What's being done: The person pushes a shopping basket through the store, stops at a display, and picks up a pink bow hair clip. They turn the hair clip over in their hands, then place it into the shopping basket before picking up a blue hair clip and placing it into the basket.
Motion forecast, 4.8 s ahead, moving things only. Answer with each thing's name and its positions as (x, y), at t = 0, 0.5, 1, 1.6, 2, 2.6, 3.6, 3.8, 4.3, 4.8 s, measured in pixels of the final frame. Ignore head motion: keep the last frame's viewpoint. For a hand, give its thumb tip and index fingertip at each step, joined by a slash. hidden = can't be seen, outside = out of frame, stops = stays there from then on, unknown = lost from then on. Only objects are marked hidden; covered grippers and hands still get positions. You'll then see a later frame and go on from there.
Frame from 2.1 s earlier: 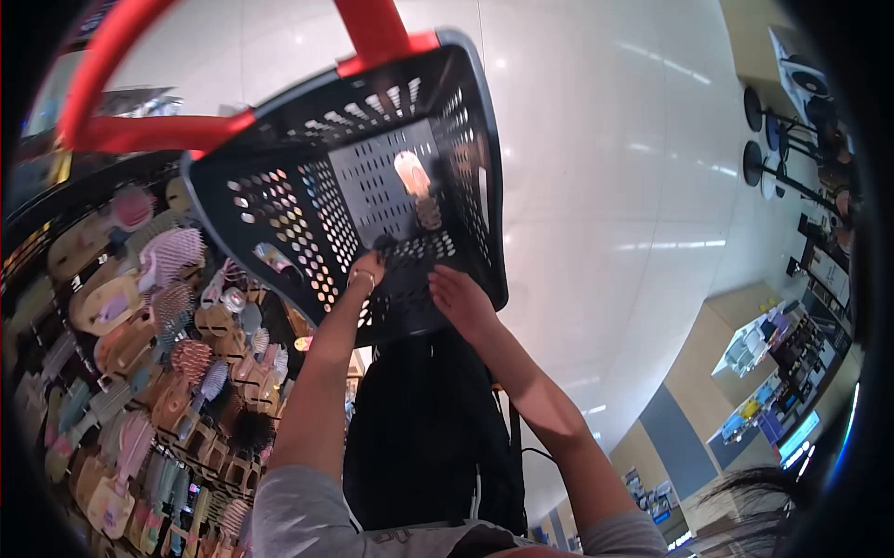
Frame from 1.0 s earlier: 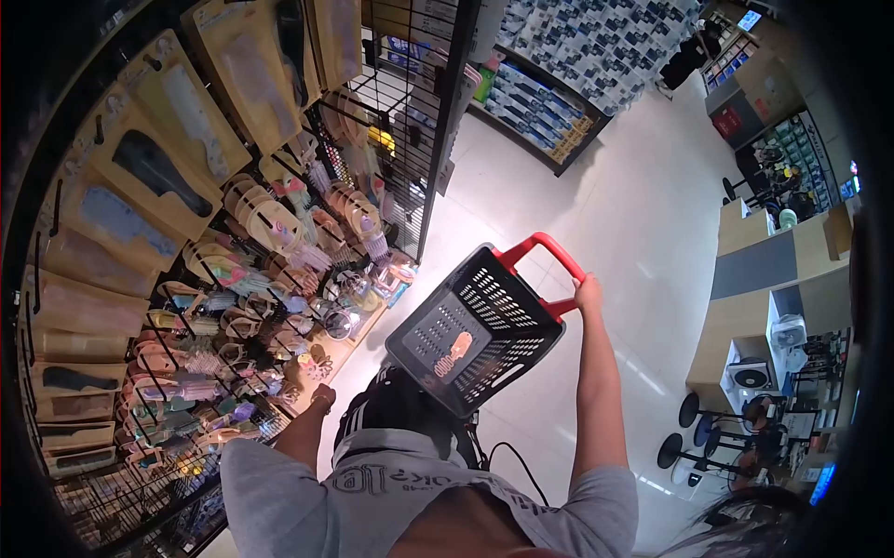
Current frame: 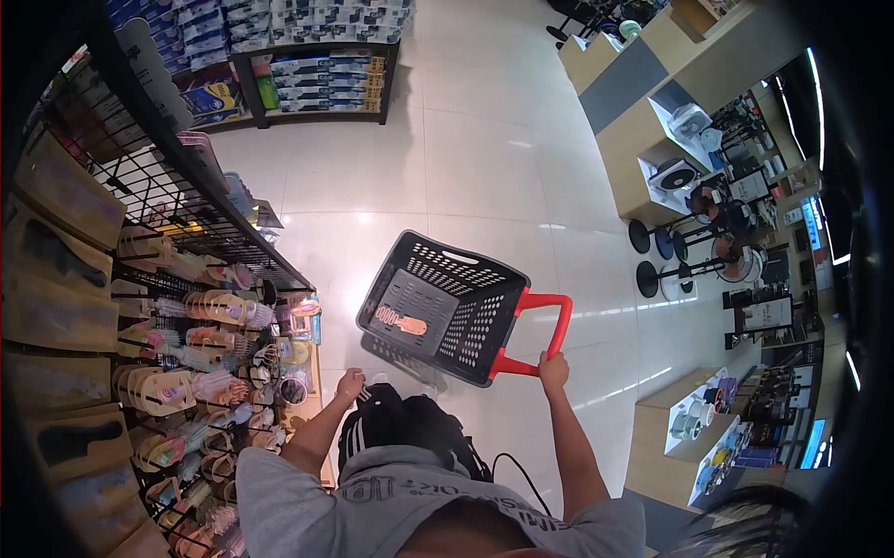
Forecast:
black shopping basket with red handle: (447, 307) (423, 299) (419, 295) (398, 253) (382, 204) (346, 157) (254, 149) (239, 150) (203, 163) (190, 169)
left hand: (361, 376)/(360, 371) (491, 381)/(485, 369) (478, 382)/(467, 378) (444, 328)/(432, 326) (417, 244)/(407, 245) (390, 159)/(381, 165) (294, 102)/(289, 110) (275, 101)/(271, 110) (229, 101)/(224, 111) (211, 114)/(202, 122)
right hand: (544, 352)/(553, 360) (489, 401)/(492, 382) (483, 376)/(478, 366) (452, 320)/(455, 313) (421, 240)/(425, 237) (396, 155)/(398, 154) (297, 92)/(297, 94) (276, 95)/(276, 95) (232, 103)/(232, 105) (210, 107)/(210, 111)

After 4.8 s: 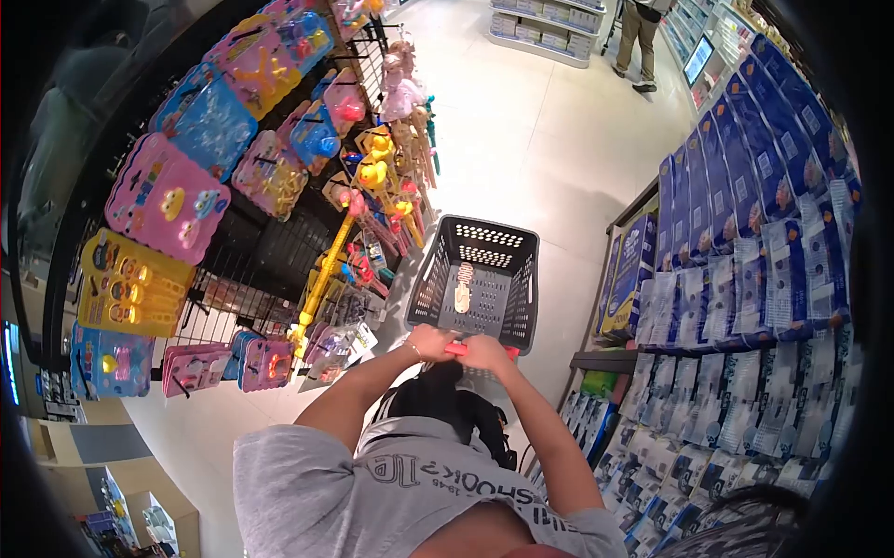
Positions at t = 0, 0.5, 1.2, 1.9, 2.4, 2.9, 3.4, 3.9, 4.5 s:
black shopping basket with red handle: (476, 283) (502, 208) (528, 130) (504, 76) (473, 56) (438, 47) (396, 49) (352, 48) (320, 49)
left hand: (452, 356)/(455, 338) (475, 263)/(467, 253) (510, 164)/(500, 160) (517, 104)/(508, 103) (500, 74)/(493, 75) (476, 51)/(472, 55) (433, 45)/(429, 48) (381, 45)/(376, 47) (341, 47)/(338, 53)
right hand: (460, 358)/(466, 352) (481, 263)/(487, 264) (516, 164)/(517, 168) (523, 101)/(527, 103) (505, 74)/(508, 76) (478, 50)/(480, 51) (435, 44)/(437, 45) (383, 42)/(383, 44) (342, 46)/(341, 49)

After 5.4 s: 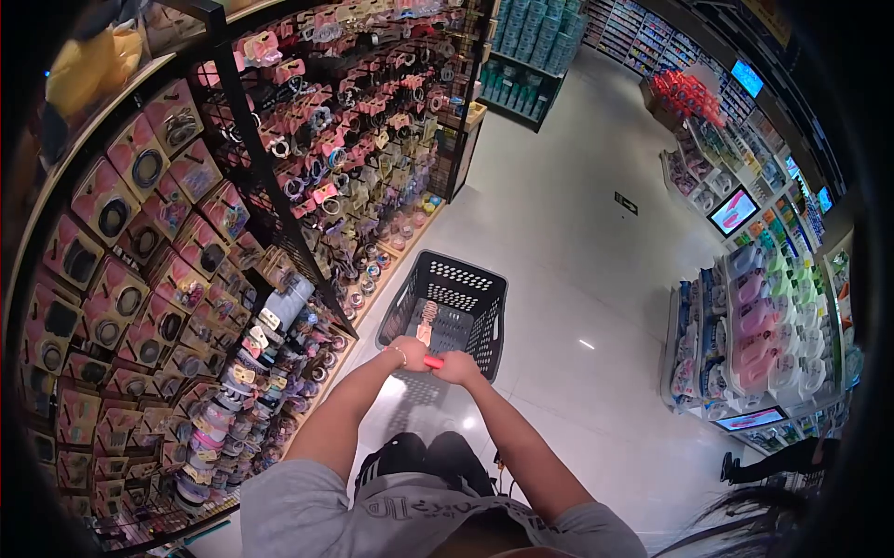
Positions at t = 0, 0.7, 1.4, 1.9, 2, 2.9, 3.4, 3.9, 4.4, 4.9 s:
black shopping basket with red handle: (447, 314) (473, 248) (495, 177) (504, 162) (507, 162) (518, 156) (522, 161) (507, 169) stops
left hand: (428, 371)/(418, 363) (462, 275)/(450, 274) (486, 184)/(482, 184) (496, 165)/(492, 163) (497, 163)/(493, 160) (430, 243)/(421, 251) (443, 224)/(438, 232) (445, 222)/(441, 230) (435, 104)/(433, 110) (548, 49)/(558, 45)
right hand: (435, 371)/(438, 365) (468, 275)/(470, 276) (489, 193)/(495, 196) (499, 169)/(503, 172) (501, 166)/(503, 169) (483, 130)/(485, 136) (511, 113)/(511, 116) (549, 128)/(545, 131) (538, 121)/(532, 128) (496, 164)/(500, 165)

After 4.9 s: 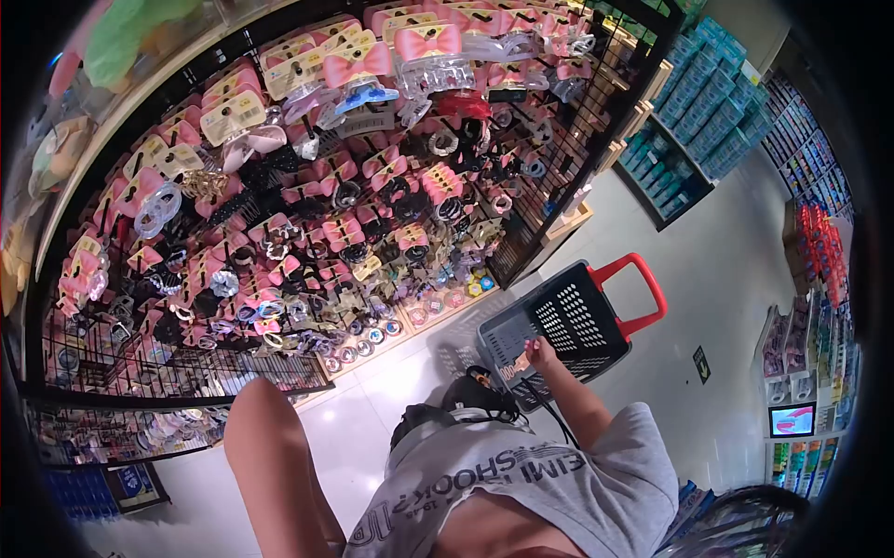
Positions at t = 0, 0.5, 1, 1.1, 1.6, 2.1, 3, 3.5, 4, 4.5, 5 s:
hair clip on pink bow card: (89, 268) (89, 268) (89, 268) (89, 268) (89, 268) (89, 268) (89, 268) (89, 278) (103, 309) (197, 405) (286, 454)
right hand: (536, 337)/(538, 346) (547, 366)/(545, 373) (486, 353)/(481, 357) (479, 354)/(473, 359) (485, 369)/(482, 378) (461, 370)/(457, 376) (144, 332)/(123, 317) (113, 306)/(93, 282) (122, 328)/(104, 302) (222, 418)/(197, 401) (302, 465)/(286, 441)

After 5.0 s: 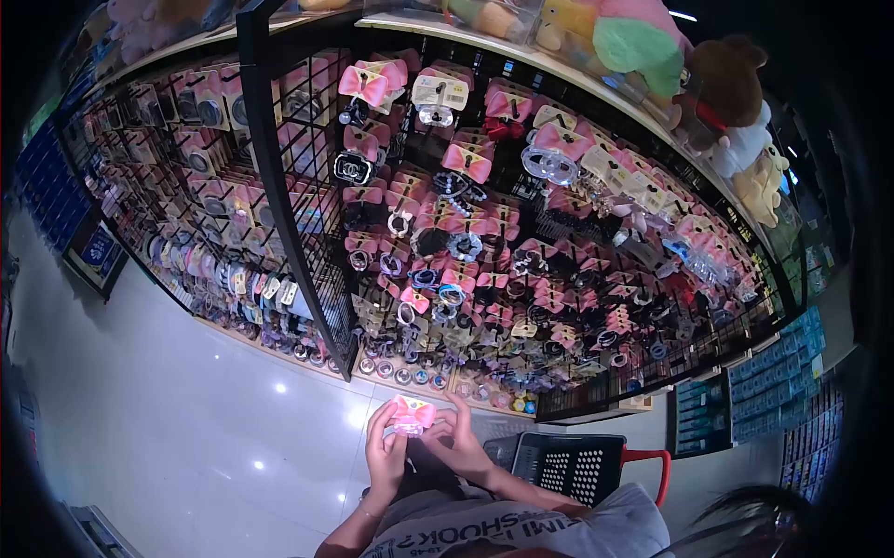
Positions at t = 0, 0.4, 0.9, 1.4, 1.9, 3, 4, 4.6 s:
hair clip on pink bow card: (411, 417) (490, 437) (602, 462) (615, 443) (589, 448) (433, 377) (420, 363) (473, 385)
left hand: (403, 431)/(395, 407) (478, 448)/(485, 427) (592, 464)/(608, 451) (604, 454)/(605, 437) (583, 462)/(575, 442) (432, 403)/(415, 379) (419, 388)/(394, 349) (469, 408)/(464, 384)
right hand: (428, 438)/(430, 407) (486, 448)/(488, 428) (594, 469)/(592, 456) (613, 454)/(613, 439) (585, 458)/(582, 443) (448, 397)/(460, 368) (430, 385)/(433, 360) (482, 399)/(497, 372)

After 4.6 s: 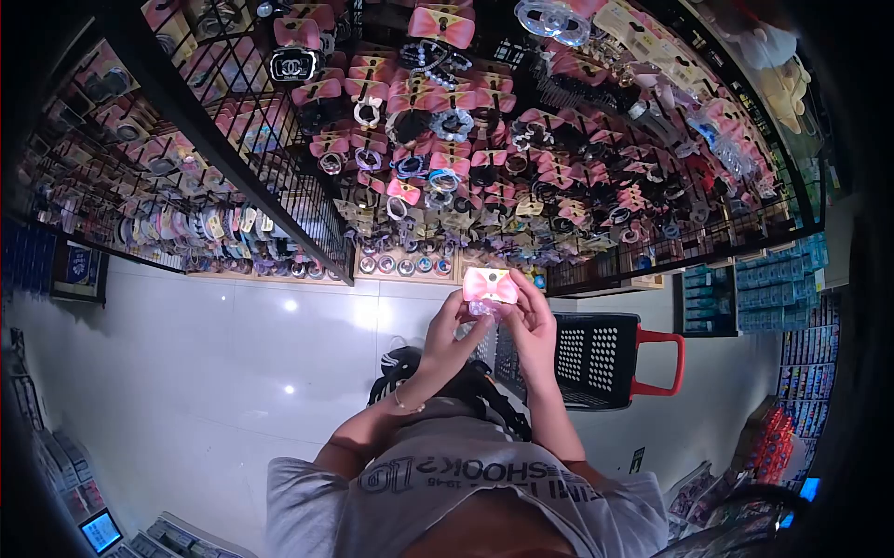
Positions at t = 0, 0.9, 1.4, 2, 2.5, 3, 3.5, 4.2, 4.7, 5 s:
hair clip on pink bow card: (487, 292) (600, 310) (633, 336) (645, 350) (639, 347) (615, 339) (535, 358) (511, 351) stops
left hand: (487, 320)/(477, 291) (609, 333)/(607, 312) (639, 351)/(644, 327) (647, 366)/(652, 347) (642, 355)/(644, 341) (615, 338)/(616, 334) (539, 356)/(538, 353) (516, 355)/(510, 348) (524, 351)/(520, 349) (554, 359)/(550, 358)
right hand: (501, 308)/(513, 273) (620, 329)/(628, 301) (644, 351)/(650, 325) (656, 364)/(660, 342) (651, 357)/(656, 345) (625, 353)/(624, 354) (549, 372)/(545, 369) (532, 377)/(537, 374) (541, 377)/(544, 375) (559, 391)/(559, 392)

